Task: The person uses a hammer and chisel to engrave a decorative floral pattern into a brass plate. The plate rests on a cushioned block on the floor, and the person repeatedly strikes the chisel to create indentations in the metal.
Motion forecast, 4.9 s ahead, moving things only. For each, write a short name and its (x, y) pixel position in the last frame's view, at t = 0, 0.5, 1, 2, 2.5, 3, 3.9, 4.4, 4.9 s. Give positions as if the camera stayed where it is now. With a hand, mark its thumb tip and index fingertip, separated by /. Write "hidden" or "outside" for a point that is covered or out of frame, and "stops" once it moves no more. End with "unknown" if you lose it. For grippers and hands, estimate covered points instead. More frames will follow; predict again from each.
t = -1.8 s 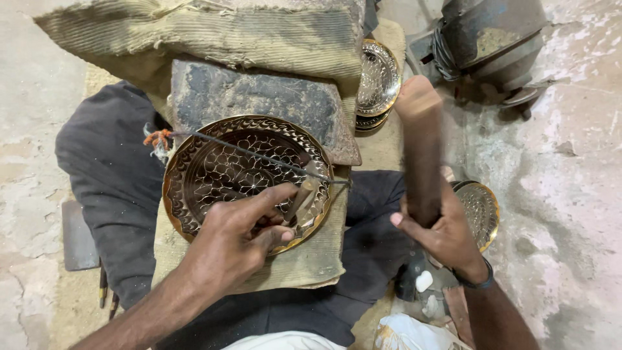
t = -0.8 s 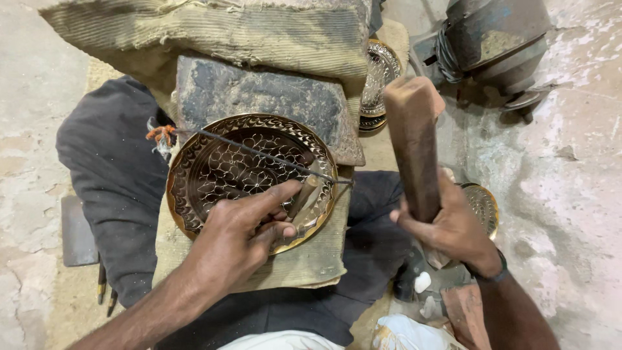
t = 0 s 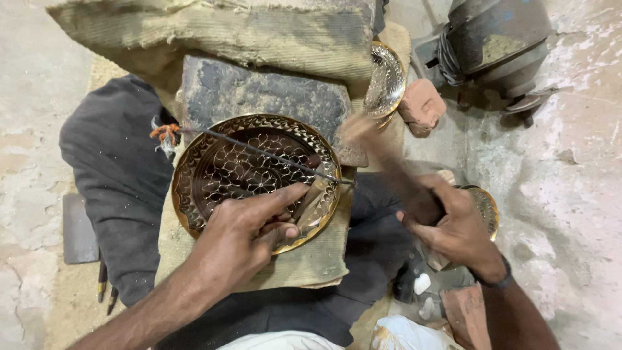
wooden mallet stick: (392, 171) (437, 152) (433, 148) (389, 179) (414, 149) (373, 165) (418, 124) (359, 175) (363, 170)
left hand: (293, 231)/(308, 189) (308, 233)/(316, 186) (307, 227)/(315, 182) (306, 228)/(313, 184) (306, 228)/(314, 186) (313, 228)/(322, 184) (309, 225)/(313, 180) stops
right hand: (400, 220)/(403, 187) (397, 222)/(408, 211) (412, 208)/(428, 179) (422, 221)/(416, 190) (407, 211)/(421, 174) (396, 210)/(395, 176) (394, 198)/(405, 168) (411, 219)/(392, 184) (411, 217)/(398, 178)

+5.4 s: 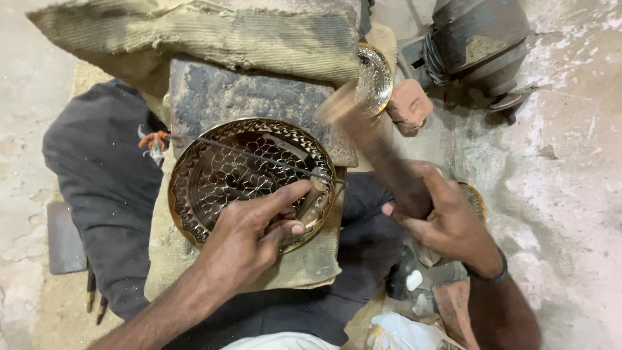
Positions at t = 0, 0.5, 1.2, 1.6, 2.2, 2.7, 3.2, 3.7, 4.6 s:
wooden mallet stick: (379, 156) (410, 192) (374, 194) (360, 212) (387, 197) (358, 216) (362, 199) (382, 190) (391, 189)
metal chisel with red grip: (308, 202) (139, 211) (192, 143) (290, 222) (302, 216) (304, 220) (300, 210) stops
left hand: (303, 230)/(308, 186) (170, 238)/(148, 203) (193, 169)/(193, 139) (272, 250)/(296, 212) (286, 245)/(314, 201) (287, 246)/(314, 206) (291, 237)/(306, 192) (283, 235)/(307, 188) (289, 236)/(314, 192)
right hand: (388, 212)/(395, 167) (370, 227)/(387, 200) (340, 236)/(360, 217) (346, 255)/(362, 224) (368, 247)/(378, 224) (374, 256)/(375, 220) (384, 242)/(379, 205) (382, 232)/(393, 201) (381, 231)/(394, 208)

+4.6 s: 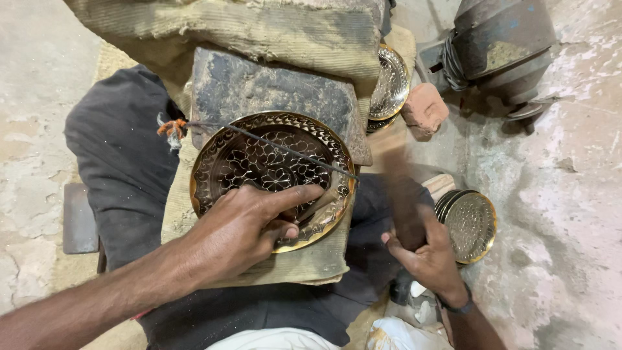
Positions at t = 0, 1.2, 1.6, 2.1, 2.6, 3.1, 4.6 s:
wooden mallet stick: (400, 192) (410, 148) (366, 168) (362, 171) (346, 181) (361, 190) (380, 155)
metal chisel with red grip: (313, 208) (304, 197) (305, 198) (307, 199) (307, 203) (311, 208) (308, 196)
left hand: (297, 231)/(324, 190) (291, 226)/(306, 181) (292, 228)/(308, 181) (295, 232)/(306, 185) (297, 233)/(311, 185) (294, 235)/(317, 188) (300, 229)/(309, 184)
right hand: (388, 235)/(403, 212) (375, 220)/(389, 188) (379, 227)/(388, 191) (378, 235)/(379, 194) (375, 237)/(374, 193) (381, 244)/(387, 206) (377, 225)/(383, 187)

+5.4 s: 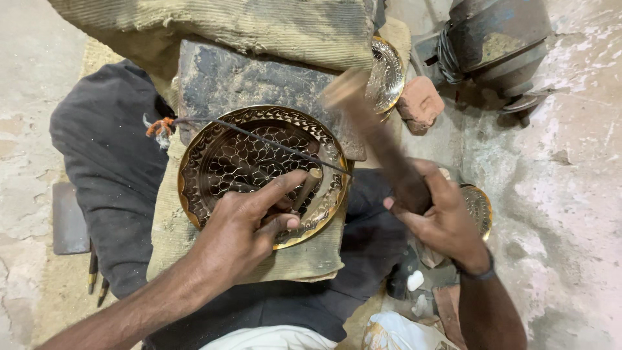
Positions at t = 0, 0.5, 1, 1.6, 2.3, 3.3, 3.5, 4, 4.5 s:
wooden mallet stick: (381, 146) (402, 130) (347, 176) (410, 118) (375, 135) (391, 123) (381, 135) (394, 152) (359, 148)
right hand: (390, 204)/(399, 164) (390, 208)/(400, 172) (390, 227)/(379, 183) (394, 190)/(417, 161) (399, 197)/(407, 154) (395, 203)/(404, 164) (393, 204)/(403, 156) (408, 180)/(420, 148) (421, 186)/(410, 140)

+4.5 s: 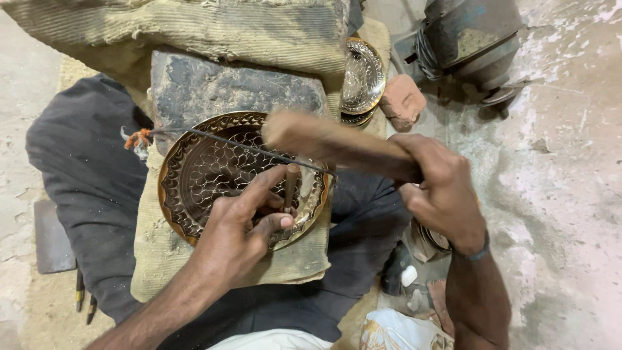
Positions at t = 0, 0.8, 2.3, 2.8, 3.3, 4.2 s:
wooden mallet stick: (345, 148) (343, 166) (381, 176) (399, 111) (356, 128) (346, 151)
metal chisel with red grip: (290, 188) (290, 192) (317, 203) (296, 187) stops
left hand: (289, 220)/(288, 171) (288, 221)/(287, 172) (286, 227)/(322, 183) (296, 218)/(300, 167) (296, 216)/(297, 168) (300, 213)/(302, 166)
right hand: (408, 182)/(394, 137) (416, 193)/(396, 156) (396, 221)/(392, 186) (383, 190)/(396, 145) (389, 173)/(387, 144) (412, 175)/(393, 147)

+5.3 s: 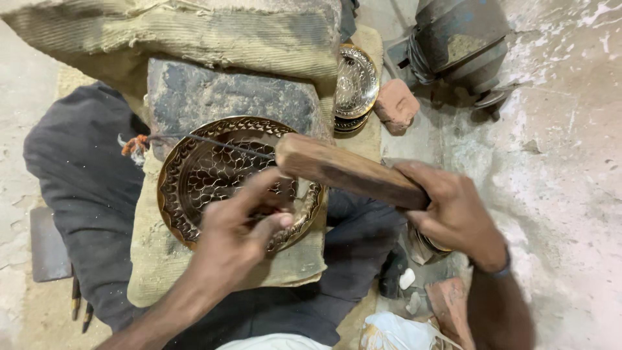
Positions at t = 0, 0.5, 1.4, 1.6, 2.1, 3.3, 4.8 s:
wooden mallet stick: (354, 173) (361, 199) (344, 181) (344, 187) (374, 176) (337, 196) (332, 214)
metal chisel with red grip: (286, 192) (271, 200) (280, 197) stops
left hand: (288, 214)/(287, 169) (264, 233)/(276, 191) (261, 221)/(280, 190) (252, 222)/(282, 186) (255, 221)/(283, 187) (230, 220)/(289, 184) (246, 221)/(283, 190)
right hand: (409, 212)/(394, 168) (339, 247)/(353, 227) (367, 221)/(369, 182) (360, 225)/(365, 189) (358, 214)/(373, 193) (347, 237)/(358, 206) (335, 255)/(349, 226)

